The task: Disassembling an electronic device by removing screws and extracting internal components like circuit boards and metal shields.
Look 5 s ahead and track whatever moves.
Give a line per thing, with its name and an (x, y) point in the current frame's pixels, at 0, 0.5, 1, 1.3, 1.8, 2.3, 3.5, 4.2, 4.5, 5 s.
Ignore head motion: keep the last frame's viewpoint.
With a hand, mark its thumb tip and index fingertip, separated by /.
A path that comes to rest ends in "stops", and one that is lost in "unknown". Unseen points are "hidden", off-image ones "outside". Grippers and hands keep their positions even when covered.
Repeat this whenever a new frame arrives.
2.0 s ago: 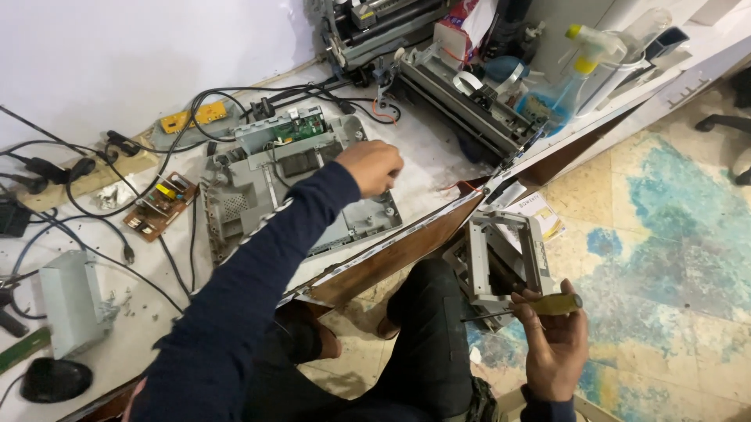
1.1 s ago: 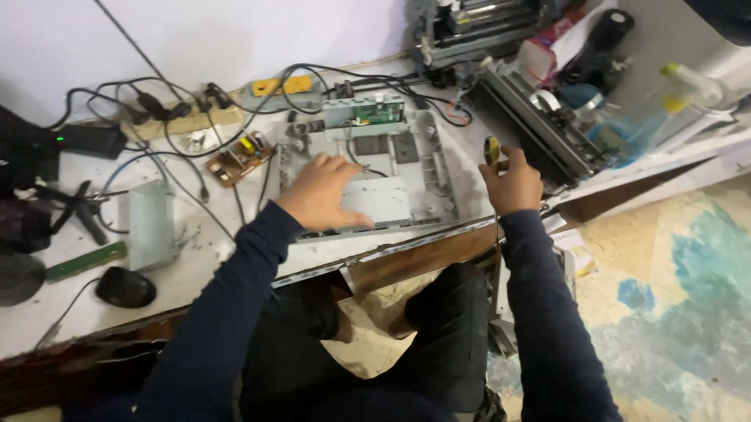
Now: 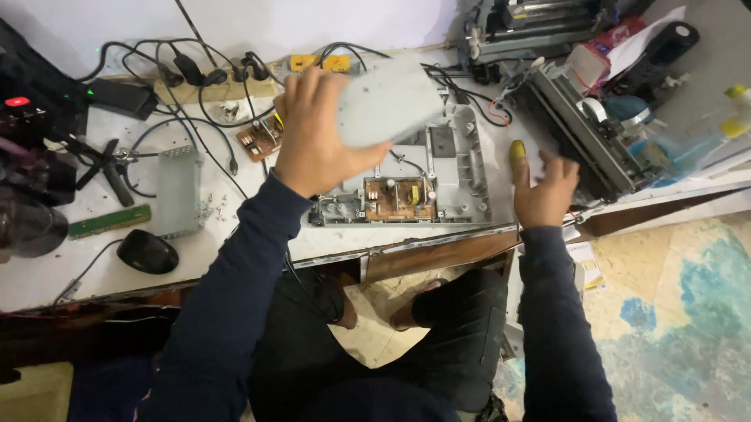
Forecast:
yellow-handled screwdriver: (518, 162) hidden hidden hidden hidden (521, 166) (539, 174) (547, 137) (481, 141) (481, 139)
perforated grey metal shield cover: (387, 103) (433, 153) (487, 123) (479, 118) (477, 121) (522, 159) stops
left hand: (389, 148)/(349, 92) (428, 195)/(429, 116) (231, 238)/(216, 218) (207, 274)/(182, 250) (256, 277)/(243, 251) (289, 266)/(281, 240) (301, 266)/(298, 244) (337, 250)/(335, 221) (398, 184)/(404, 156) (397, 182)/(407, 161)
right hand: (522, 159)/(539, 155) (441, 193)/(468, 112) (460, 146)/(518, 130) (458, 132)/(512, 122) (479, 108)/(510, 117) (510, 167)/(532, 157) (510, 174)/(554, 167) (518, 152)/(557, 127) (470, 147)/(504, 98) (471, 145)/(498, 103)

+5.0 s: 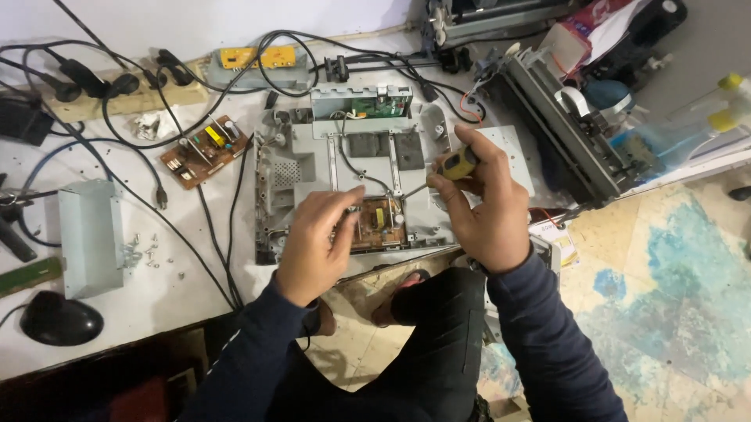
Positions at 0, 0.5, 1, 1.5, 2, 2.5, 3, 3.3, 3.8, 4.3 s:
yellow-handled screwdriver: (449, 168) (463, 167) (461, 185) (413, 190) (411, 192) (410, 193) (409, 191) (410, 190) stops
left hand: (354, 215)/(363, 190) (339, 217)/(341, 195) (311, 220)/(308, 198) (349, 232)/(350, 214) (380, 246)/(378, 236) (381, 251)/(377, 236) (381, 253)/(376, 237) (379, 252)/(384, 240) (380, 249)/(383, 244) (376, 243)/(375, 243)
right hand: (437, 175)/(467, 125) (452, 177)/(490, 129) (436, 190)/(445, 183) (399, 202)/(413, 207) (397, 204)/(415, 209) (400, 210)/(410, 207) (398, 206)/(413, 207) (399, 205)/(411, 202) (398, 204)/(410, 205) (397, 207)/(407, 206)

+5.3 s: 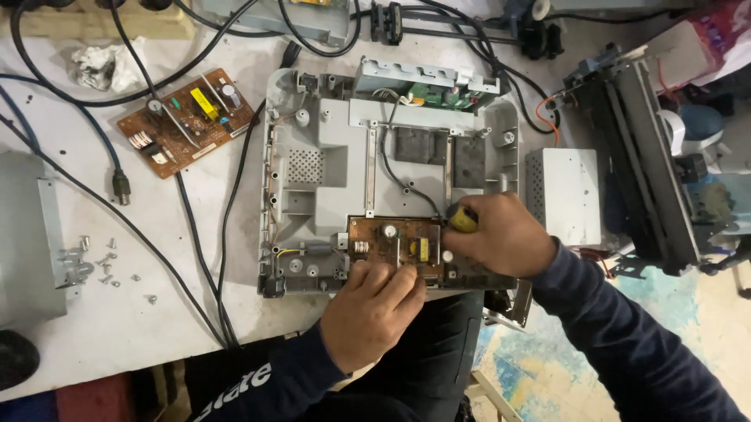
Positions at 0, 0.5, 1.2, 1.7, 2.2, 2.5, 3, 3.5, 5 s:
yellow-handled screwdriver: (461, 218) (463, 219) (473, 202) (469, 204) (705, 338) (610, 358) (494, 351) (427, 338) (418, 309)
left hand: (417, 287)/(416, 281) (411, 285)/(414, 286) (417, 295)/(412, 290) (418, 297)/(415, 299) (425, 319)/(424, 299) (403, 390)/(408, 373) (295, 338)/(291, 311) (351, 279)/(353, 274) (377, 258)/(369, 261)
right hand: (444, 234)/(462, 242) (446, 240)/(458, 249) (452, 225)/(479, 225) (463, 224)/(473, 201) (655, 338)/(726, 289) (594, 374)/(730, 360) (478, 346)/(553, 307) (400, 325)/(412, 315) (408, 307)/(425, 300)

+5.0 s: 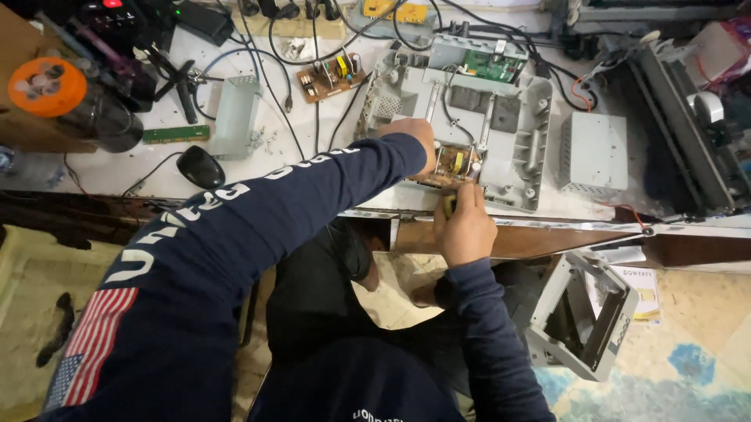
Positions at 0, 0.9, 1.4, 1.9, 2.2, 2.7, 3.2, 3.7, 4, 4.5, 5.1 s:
yellow-handled screwdriver: (449, 204) (449, 205) (451, 203) (418, 166) (415, 161) (416, 150) (418, 147) (414, 144) (407, 148) (423, 197) (461, 272)
left hand: (424, 155)/(419, 162) (421, 154)/(412, 159) (360, 129)/(361, 127) (323, 144)/(332, 139) (319, 169)/(325, 162) (327, 169)/(332, 165) (348, 169)/(357, 154) (352, 169)/(349, 149) (345, 168)/(340, 146) (304, 143)/(310, 129) (382, 44)/(382, 48)
right hand: (442, 203)/(455, 195) (442, 204)/(455, 197) (434, 198)/(444, 192) (407, 169)/(421, 163) (412, 172)/(422, 161) (417, 162)/(420, 148) (410, 161)/(421, 156) (397, 157)/(415, 162) (388, 160)/(400, 157) (401, 194)/(412, 191) (442, 265)/(446, 265)

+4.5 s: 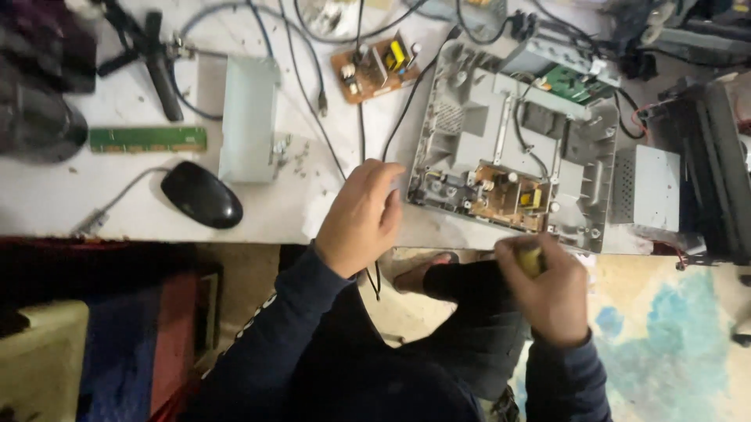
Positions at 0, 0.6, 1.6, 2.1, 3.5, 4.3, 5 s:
yellow-handled screwdriver: (529, 257) (533, 317) (519, 324) (515, 324) (506, 314) (500, 313) (500, 317)
left hand: (392, 189)/(403, 171) (475, 45)/(471, 50) (468, 66)/(462, 49) (468, 71)/(464, 49) (451, 64)/(461, 52) (472, 61)/(471, 51) (444, 66)/(438, 60)
right hand: (501, 250)/(509, 244) (513, 309)/(513, 308) (503, 319)/(505, 319) (500, 318)/(501, 317) (490, 309)/(491, 309) (485, 309)/(486, 307) (485, 316)/(486, 313)

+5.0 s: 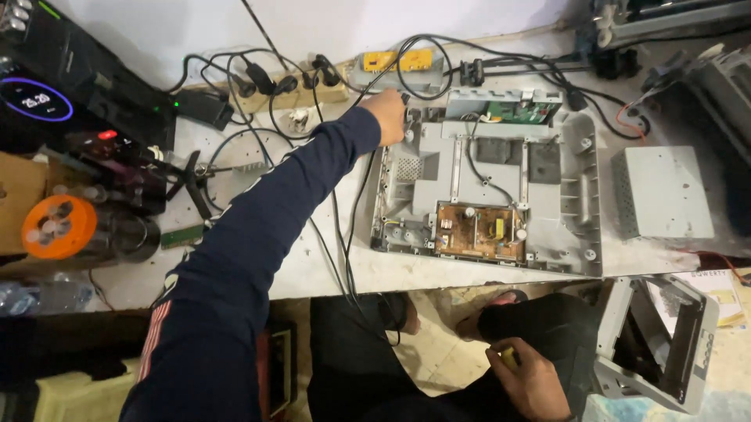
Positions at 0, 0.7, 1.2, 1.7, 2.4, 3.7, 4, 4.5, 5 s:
yellow-handled screwdriver: (508, 356) (508, 360) (508, 358) (507, 358) (511, 344) (486, 359) (457, 351) (402, 301) (403, 299)
left hand: (395, 126)/(386, 123) (403, 137)/(384, 118) (401, 132)/(380, 126) (405, 124)/(402, 131) (405, 151)/(408, 135) (386, 236)/(370, 236) (390, 240)/(369, 233) (395, 239)/(372, 246) (392, 233)/(397, 220)
right hand: (489, 356)/(495, 352) (489, 358)/(494, 355) (489, 355)/(495, 355) (489, 355)/(495, 354) (486, 340)/(487, 336) (461, 356)/(465, 351) (438, 344)/(439, 325) (398, 302)/(398, 259) (402, 304)/(399, 261)

